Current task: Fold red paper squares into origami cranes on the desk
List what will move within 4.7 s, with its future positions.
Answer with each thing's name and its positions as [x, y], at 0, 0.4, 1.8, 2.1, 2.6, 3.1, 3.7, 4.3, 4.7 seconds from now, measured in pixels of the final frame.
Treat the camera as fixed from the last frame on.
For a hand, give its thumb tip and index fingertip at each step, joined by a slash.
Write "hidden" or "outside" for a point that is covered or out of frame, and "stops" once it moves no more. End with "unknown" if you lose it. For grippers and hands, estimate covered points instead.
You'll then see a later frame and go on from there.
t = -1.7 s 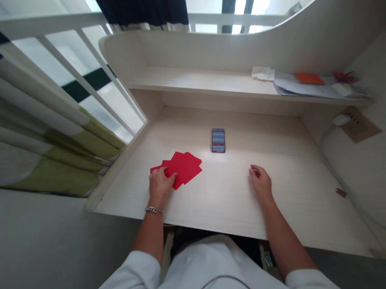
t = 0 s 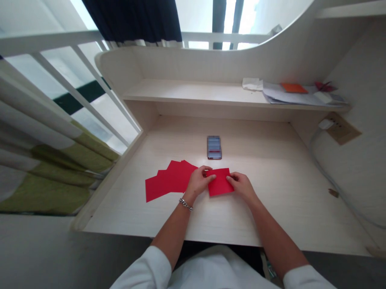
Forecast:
red paper square: [220, 181] [218, 180] [220, 182] [218, 176] [221, 171] [220, 173] [222, 175] stops
left hand: [214, 176]/[212, 171] [203, 179]/[204, 176] [216, 179]/[216, 171] [215, 172]/[210, 164] [213, 167]/[216, 169] [217, 172]/[216, 173] stops
right hand: [227, 178]/[225, 179] [227, 178]/[227, 178] [228, 178]/[227, 173] [230, 177]/[225, 167] [226, 171]/[225, 168] [226, 172]/[228, 167] [228, 172]/[227, 170] stops

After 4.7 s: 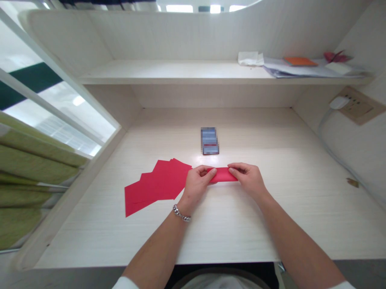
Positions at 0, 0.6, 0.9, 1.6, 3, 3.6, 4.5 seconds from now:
red paper square: [223, 174] [222, 179] [221, 186] [221, 179] [222, 181] [222, 180] [219, 175]
left hand: [217, 172]/[216, 170] [217, 177]/[218, 174] [221, 179]/[223, 182] [220, 174]/[221, 176] [220, 172]/[220, 173] [220, 171]/[220, 172] [214, 168]/[214, 168]
right hand: [230, 170]/[228, 167] [230, 172]/[226, 170] [226, 178]/[223, 170] [227, 172]/[228, 165] [229, 166]/[228, 170] [229, 166]/[228, 168] [221, 173]/[221, 176]

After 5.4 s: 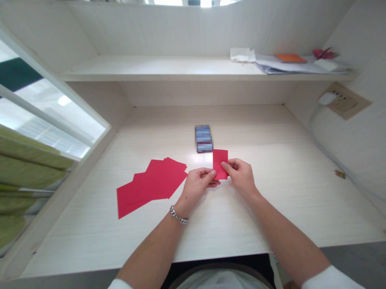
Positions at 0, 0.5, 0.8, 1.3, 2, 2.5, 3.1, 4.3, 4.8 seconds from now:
red paper square: [220, 165] [218, 164] [216, 163] [216, 161] [215, 169] [218, 179] [215, 178] stops
left hand: [218, 172]/[217, 174] [216, 170]/[216, 173] [215, 170]/[215, 172] [216, 171]/[214, 172] [214, 171]/[213, 172] [218, 174]/[217, 175] [214, 171]/[209, 177] [214, 173]/[213, 171] [215, 175]/[215, 173]
right hand: [223, 163]/[223, 165] [220, 164]/[221, 171] [219, 164]/[220, 172] [219, 165]/[220, 172] [219, 167]/[221, 175] [219, 168]/[220, 171] [216, 172]/[218, 176] [220, 174]/[221, 174] [220, 173]/[218, 171]

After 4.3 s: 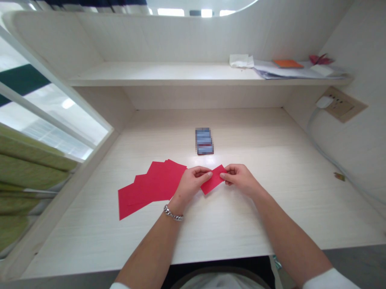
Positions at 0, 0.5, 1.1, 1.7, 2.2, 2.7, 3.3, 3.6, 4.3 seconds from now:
red paper square: [213, 180] [214, 182] [213, 185] [210, 187] stops
left hand: [214, 175]/[213, 173] [215, 177]/[215, 175] [214, 177]/[214, 173] [211, 178]/[215, 174] [213, 179]/[216, 175] [213, 177]/[216, 173] [213, 178]/[217, 175] [212, 179]/[218, 177] [212, 182]/[219, 179]

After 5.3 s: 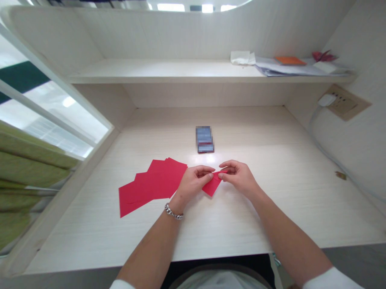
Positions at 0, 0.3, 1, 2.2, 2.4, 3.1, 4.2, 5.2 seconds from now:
left hand: [216, 175]/[216, 172] [217, 175]/[216, 173] [219, 176]/[220, 178] [218, 176]/[219, 176] [219, 179]/[219, 174] [217, 181]/[218, 171] [218, 176]/[219, 178] [213, 178]/[214, 182]
right hand: [219, 177]/[219, 168] [220, 171]/[223, 162] [219, 172]/[223, 166] [220, 170]/[220, 171] [219, 171]/[221, 170] [221, 170]/[222, 169] [217, 174]/[218, 176] [223, 181]/[219, 184]

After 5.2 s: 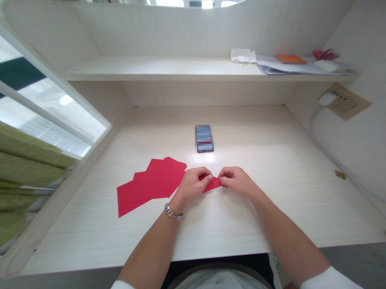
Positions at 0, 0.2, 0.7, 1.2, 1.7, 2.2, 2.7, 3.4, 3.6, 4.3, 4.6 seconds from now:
red paper square: [213, 184] [210, 183] [210, 184] [218, 184] [209, 169] [216, 170] [218, 176] [215, 181] [215, 182] stops
left hand: [212, 177]/[214, 181] [209, 175]/[209, 179] [212, 176]/[213, 180] [207, 180]/[208, 183] [213, 170]/[211, 167] [212, 170]/[213, 166] [214, 176]/[214, 171] [210, 174]/[214, 172] [211, 175]/[216, 174] [212, 173]/[214, 168] [214, 174]/[213, 168]
right hand: [222, 181]/[218, 183] [228, 181]/[225, 183] [219, 179]/[218, 182] [229, 177]/[229, 180] [219, 172]/[220, 174] [219, 172]/[218, 174] [220, 172]/[220, 173] [223, 180]/[218, 174] [222, 172]/[218, 176] [216, 178]/[217, 177] [215, 178]/[216, 177]

